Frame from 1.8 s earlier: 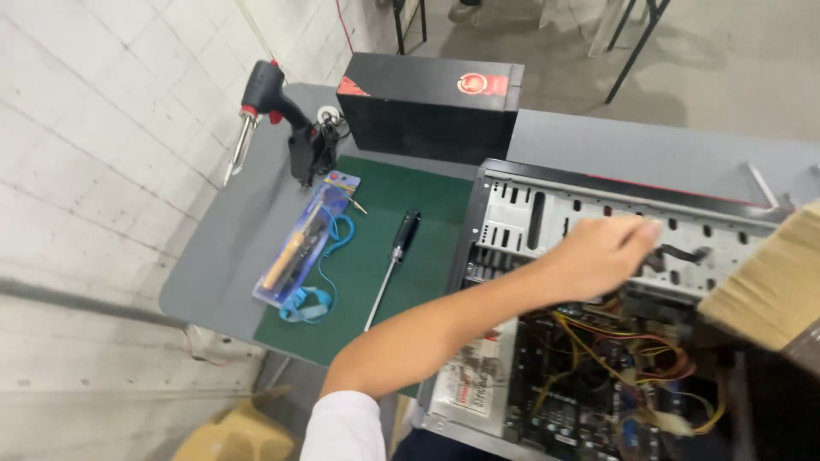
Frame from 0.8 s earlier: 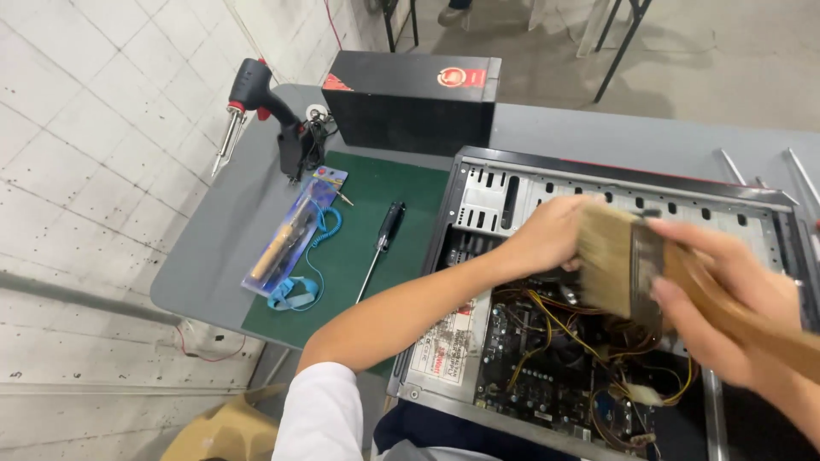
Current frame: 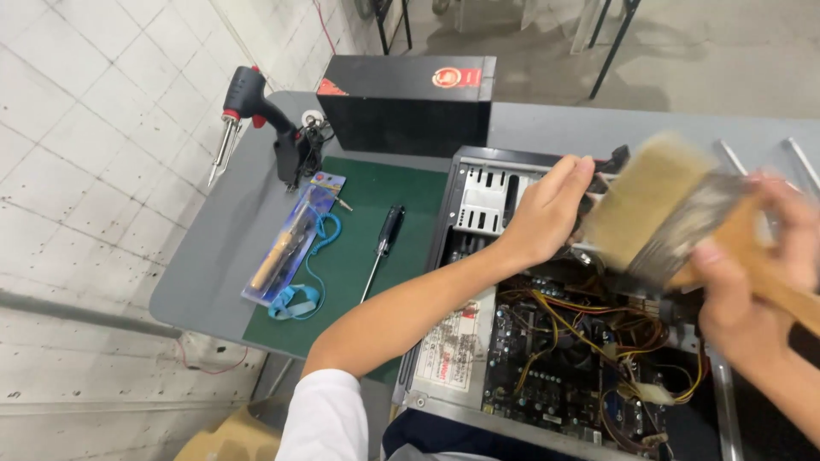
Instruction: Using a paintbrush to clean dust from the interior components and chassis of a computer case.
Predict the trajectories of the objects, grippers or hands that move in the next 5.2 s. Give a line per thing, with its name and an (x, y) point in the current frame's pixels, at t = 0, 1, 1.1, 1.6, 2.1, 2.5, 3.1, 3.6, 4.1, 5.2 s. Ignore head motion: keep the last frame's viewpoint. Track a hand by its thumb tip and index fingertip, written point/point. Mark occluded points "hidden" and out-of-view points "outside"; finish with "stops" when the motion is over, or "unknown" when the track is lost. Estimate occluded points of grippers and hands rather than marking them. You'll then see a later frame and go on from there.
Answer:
wide wooden paintbrush: (711, 241) (663, 284) (667, 296) (630, 314) (713, 282) (652, 312) (679, 297) (693, 285) (775, 233) (773, 203)
bundle of black power cables: (594, 192) (607, 183) (611, 191) (611, 196) (610, 186) (602, 197) (603, 185) (601, 187) (585, 205) (602, 225)
left hand: (592, 161)/(597, 193) (603, 176)/(595, 213) (607, 181)/(611, 220) (607, 181)/(616, 214) (603, 176)/(609, 203) (601, 183)/(605, 206) (599, 176)/(601, 203) (596, 173)/(603, 207) (591, 167)/(604, 200) (641, 214)/(660, 179)
right hand: (701, 249)/(740, 190) (655, 294)/(686, 229) (667, 310)/(666, 246) (635, 320)/(621, 266) (726, 295)/(733, 230) (657, 331)/(660, 336) (669, 323)/(676, 327) (674, 317)/(679, 315) (767, 278)/(756, 275) (760, 234)/(783, 211)

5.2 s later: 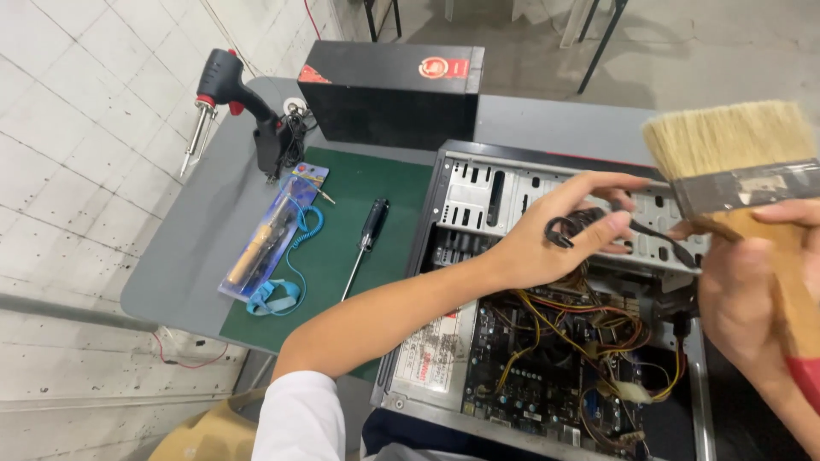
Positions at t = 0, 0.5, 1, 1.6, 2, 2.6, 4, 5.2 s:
wide wooden paintbrush: (753, 207) (656, 293) (671, 262) (679, 245) (649, 280) (671, 287) (684, 255) (702, 242)
bundle of black power cables: (584, 228) (568, 206) (564, 199) (560, 209) (567, 192) (578, 194) (559, 188) (566, 192)
left hand: (623, 218)/(643, 181) (587, 184)/(587, 211) (584, 179)/(577, 181) (576, 174)/(592, 174) (593, 183)/(580, 191) (597, 186)/(582, 193) (569, 219)/(580, 128) (572, 155)/(592, 176)
right hand: (741, 239)/(763, 216) (665, 315)/(662, 330) (657, 276)/(648, 264) (675, 260)/(671, 249) (663, 298)/(661, 296) (691, 303)/(685, 306) (689, 275)/(684, 255) (711, 255)/(719, 228)

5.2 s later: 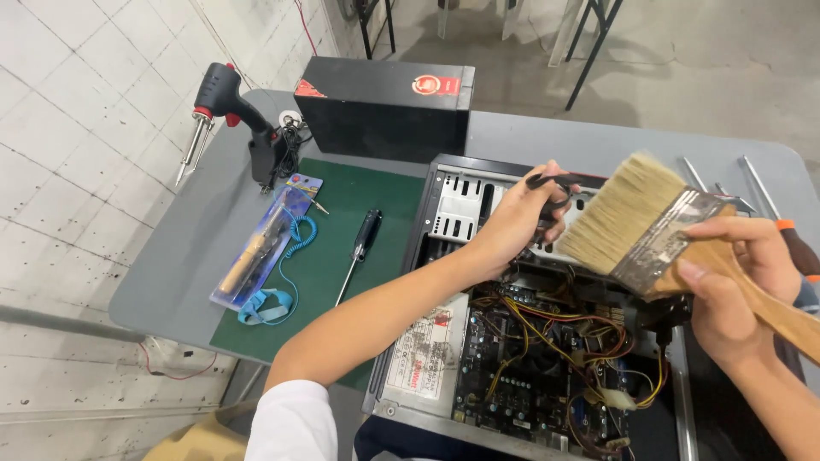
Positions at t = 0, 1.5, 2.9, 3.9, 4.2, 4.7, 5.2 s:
wide wooden paintbrush: (682, 251) (634, 262) (667, 251) (625, 268) (650, 281) (656, 276) (679, 265)
bundle of black power cables: (553, 202) (548, 201) (539, 212) (553, 181) (553, 180) (564, 191) (580, 223)
left hand: (559, 167)/(578, 187) (553, 176)/(562, 213) (540, 187)/(541, 179) (563, 176)/(557, 188) (564, 181)/(556, 184) (578, 192)/(564, 199) (583, 194)/(569, 221)
right hand: (690, 263)/(696, 237) (634, 271)/(626, 257) (671, 255)/(665, 247) (610, 277)/(614, 243) (640, 289)/(648, 272) (649, 282)/(644, 277) (677, 280)/(677, 278)

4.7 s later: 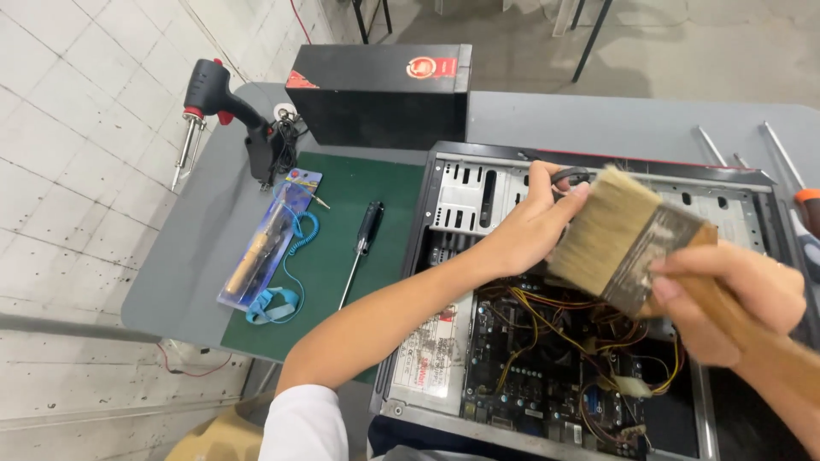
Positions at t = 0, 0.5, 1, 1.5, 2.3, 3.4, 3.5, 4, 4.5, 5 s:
wide wooden paintbrush: (669, 269) (694, 257) (718, 248) (746, 258) (666, 249) (665, 317) (673, 309) (669, 330) (720, 313) (653, 301)
bundle of black power cables: (568, 183) (586, 217) (598, 210) (582, 210) (561, 210) (576, 197) (574, 198) (583, 213) (577, 214) (608, 208)
left hand: (582, 185)/(568, 191) (588, 186)/(573, 214) (595, 199)/(588, 213) (574, 207)/(578, 204) (564, 178)/(562, 190) (586, 196)/(580, 182) (585, 196)/(577, 179) (570, 198)/(575, 183) (557, 203)/(575, 183) (556, 185)/(575, 175)
right hand: (661, 275)/(656, 270) (692, 273)/(691, 271) (713, 265)/(715, 247) (763, 285)/(751, 249) (675, 254)/(662, 242) (667, 328)/(652, 312) (668, 318)/(658, 305) (670, 338)/(641, 312) (734, 334)/(725, 295) (662, 310)/(629, 271)

